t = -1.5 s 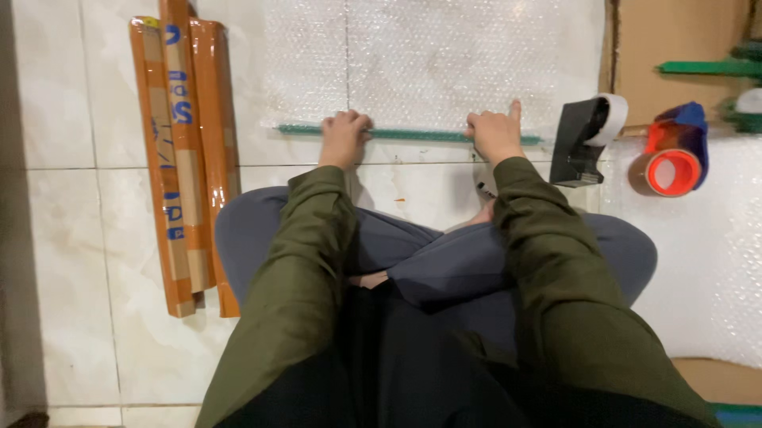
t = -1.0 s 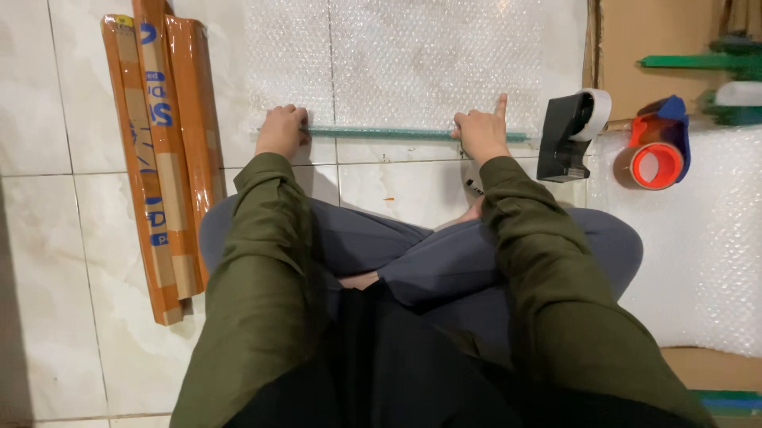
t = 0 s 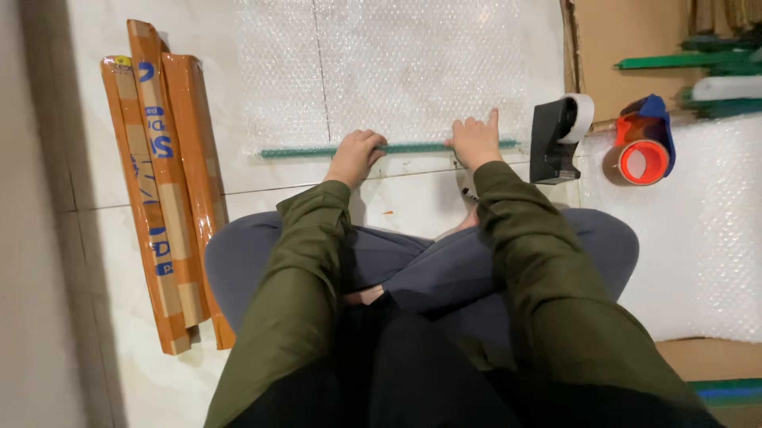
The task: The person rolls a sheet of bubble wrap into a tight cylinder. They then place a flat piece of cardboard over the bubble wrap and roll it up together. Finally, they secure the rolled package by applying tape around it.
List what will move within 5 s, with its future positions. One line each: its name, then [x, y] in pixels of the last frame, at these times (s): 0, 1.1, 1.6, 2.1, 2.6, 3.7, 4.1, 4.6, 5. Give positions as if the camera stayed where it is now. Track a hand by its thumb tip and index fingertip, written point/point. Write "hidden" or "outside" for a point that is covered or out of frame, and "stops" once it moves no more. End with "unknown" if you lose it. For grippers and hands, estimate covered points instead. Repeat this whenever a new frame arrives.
left hand: [386, 154]/[383, 146] [388, 155]/[386, 144] [389, 141]/[383, 141] [392, 128]/[385, 98] [389, 118]/[382, 89] [384, 164]/[384, 145] [395, 159]/[398, 152] [395, 147]/[391, 145] [396, 126]/[383, 92]
right hand: [442, 141]/[460, 131] [423, 153]/[424, 143] [423, 140]/[426, 139] [429, 130]/[423, 138] [410, 140]/[411, 131] [410, 155]/[409, 149] [411, 152]/[416, 150] [409, 141]/[408, 129] [404, 121]/[398, 91]

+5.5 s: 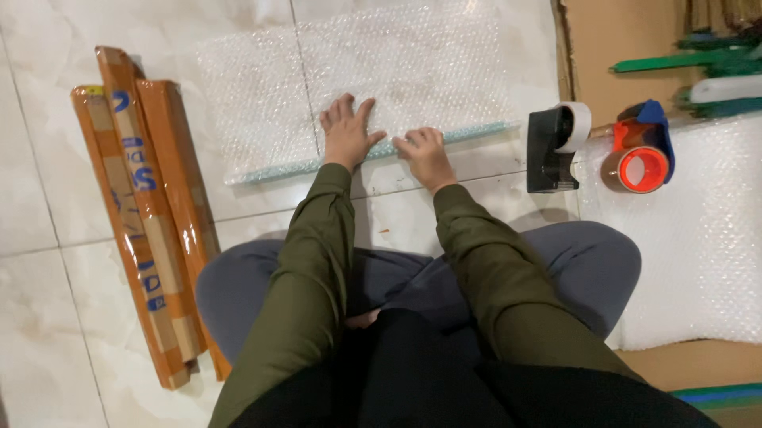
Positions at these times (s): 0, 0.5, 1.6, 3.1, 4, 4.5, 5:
long green and blue strip: [374, 152] [369, 149] [386, 167] [376, 146] [380, 176] [372, 159] [369, 149]
clear bubble wrap sheet: [357, 89] [359, 89] [376, 110] [372, 97] [372, 129] [366, 123] [365, 118]
left hand: [386, 133]/[372, 103] [277, 179]/[272, 162] [395, 163]/[387, 162] [267, 169]/[274, 150] [385, 168]/[375, 162] [378, 128]/[364, 99] [376, 101]/[369, 87]
right hand: [397, 156]/[393, 140] [398, 150]/[397, 142] [404, 166]/[408, 160] [394, 145]/[394, 139] [389, 173]/[385, 160] [377, 132]/[373, 113] [381, 150]/[379, 144]

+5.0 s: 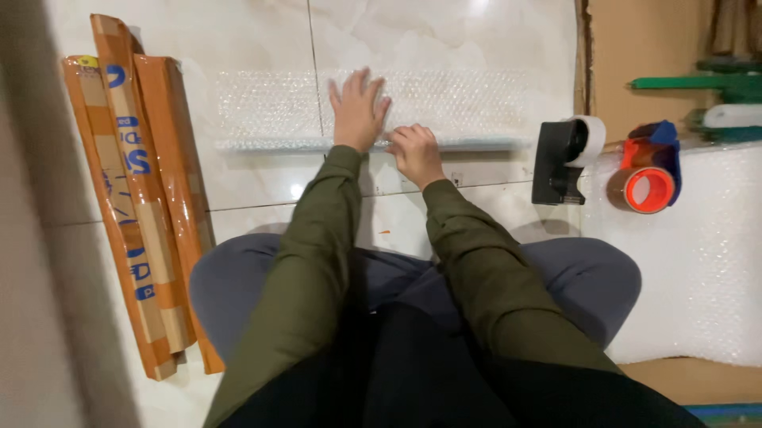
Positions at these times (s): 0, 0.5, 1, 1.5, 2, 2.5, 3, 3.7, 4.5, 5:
long green and blue strip: [376, 144] [379, 146] [383, 166] [380, 165] [381, 160] hidden hidden hidden hidden hidden
clear bubble wrap sheet: [375, 112] [376, 120] [380, 140] [376, 142] [377, 143] [382, 149] [385, 149] [390, 150] stops
left hand: [388, 96]/[381, 80] [275, 169]/[261, 143] [389, 172]/[383, 162] [386, 166]/[380, 159] [385, 152]/[375, 148] [384, 160]/[378, 159] [385, 148]/[377, 148] [386, 141]/[385, 135] [386, 156]/[387, 156] [388, 151]/[389, 159]
right hand: [388, 146]/[387, 140] [386, 145]/[387, 139] [387, 169]/[393, 154] [480, 152]/[485, 128] [383, 166]/[382, 153] [387, 159]/[390, 154] [394, 157]/[390, 158] [396, 149]/[391, 149] [398, 146]/[398, 149] [417, 166]/[420, 168]

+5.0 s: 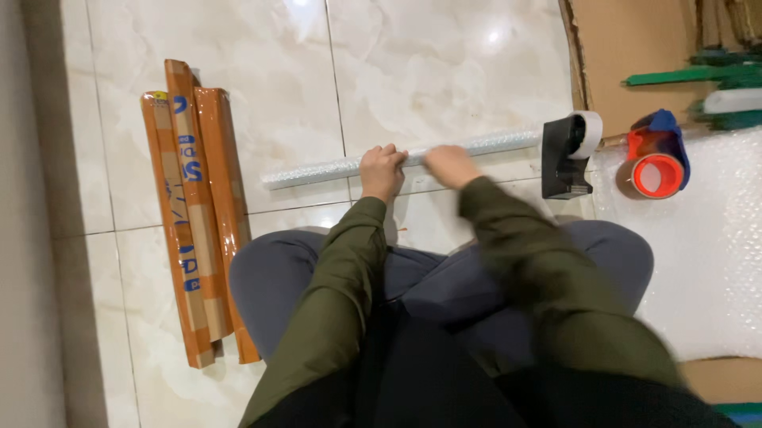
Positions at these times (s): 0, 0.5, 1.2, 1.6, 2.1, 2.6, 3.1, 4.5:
orange and blue tape gun with brown tape: [656, 157] [638, 159] [613, 162] stops
left hand: [402, 156]/[403, 163] [404, 153]/[402, 163] [401, 155]/[403, 163] [402, 157]/[404, 164] [397, 158]/[399, 167] [401, 162]/[386, 152] [410, 164]/[404, 147] [488, 153]/[480, 157]
right hand: [430, 169]/[432, 171] [579, 193]/[581, 179] [571, 207]/[578, 203] [566, 225]/[561, 226] [396, 140]/[400, 144] [396, 153]/[417, 165] [411, 169]/[419, 166] [499, 150]/[496, 146]

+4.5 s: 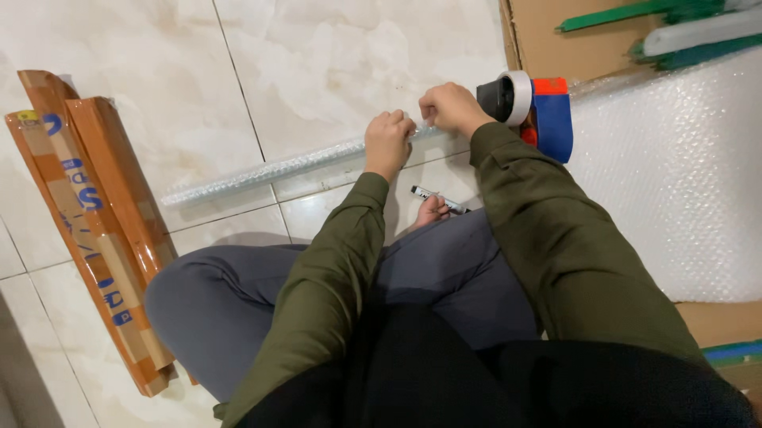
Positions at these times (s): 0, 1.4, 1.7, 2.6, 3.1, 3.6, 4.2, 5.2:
clear bubble wrap sheet: [324, 156] [322, 159] [323, 159] [322, 155] [325, 153] [322, 154] [346, 121] [368, 108]
left hand: [417, 127]/[409, 133] [411, 130]/[411, 134] [412, 130]/[410, 134] [415, 131]/[411, 135] [418, 127]/[417, 120] [413, 129]/[399, 105] [256, 177]/[258, 172] [267, 164]/[266, 167]
right hand: [430, 120]/[426, 117] [517, 149]/[520, 150] [515, 174]/[516, 176] [414, 115]/[419, 122] [420, 127]/[443, 127] [419, 149]/[416, 110] [435, 80]/[414, 55] [523, 161]/[529, 154]

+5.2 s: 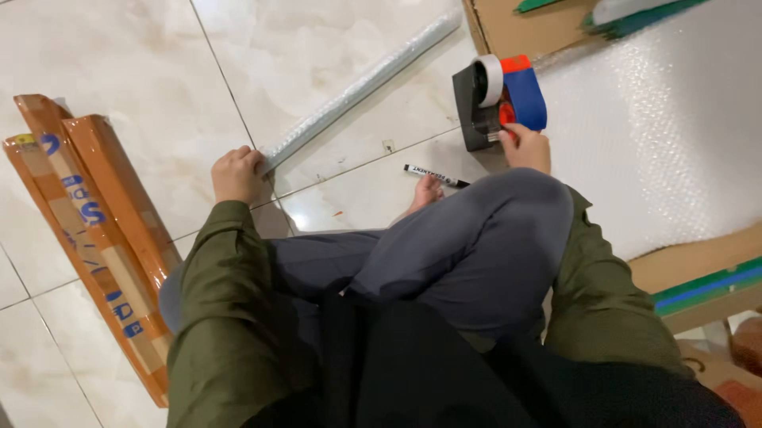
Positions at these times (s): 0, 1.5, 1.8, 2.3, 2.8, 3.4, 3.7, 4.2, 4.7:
clear bubble wrap sheet: [348, 100] [335, 109] [340, 104] [325, 106] [336, 101] [337, 102] [334, 105] [336, 119] [346, 115]
left hand: [258, 162]/[258, 165] [257, 176]/[257, 166] [261, 164]/[251, 161] [249, 165]/[238, 164] [264, 169]/[255, 159] [279, 173]/[259, 141] [274, 166]/[265, 139] [258, 165]/[255, 142] [259, 168]/[257, 141]
right hand: [497, 133]/[501, 126] [363, 106]/[365, 107] [249, 149]/[261, 155] [254, 161]/[277, 165] [271, 167]/[281, 163] [388, 128]/[384, 117] [501, 27]/[506, 26] [483, 57]/[507, 31] [493, 50]/[551, 22]

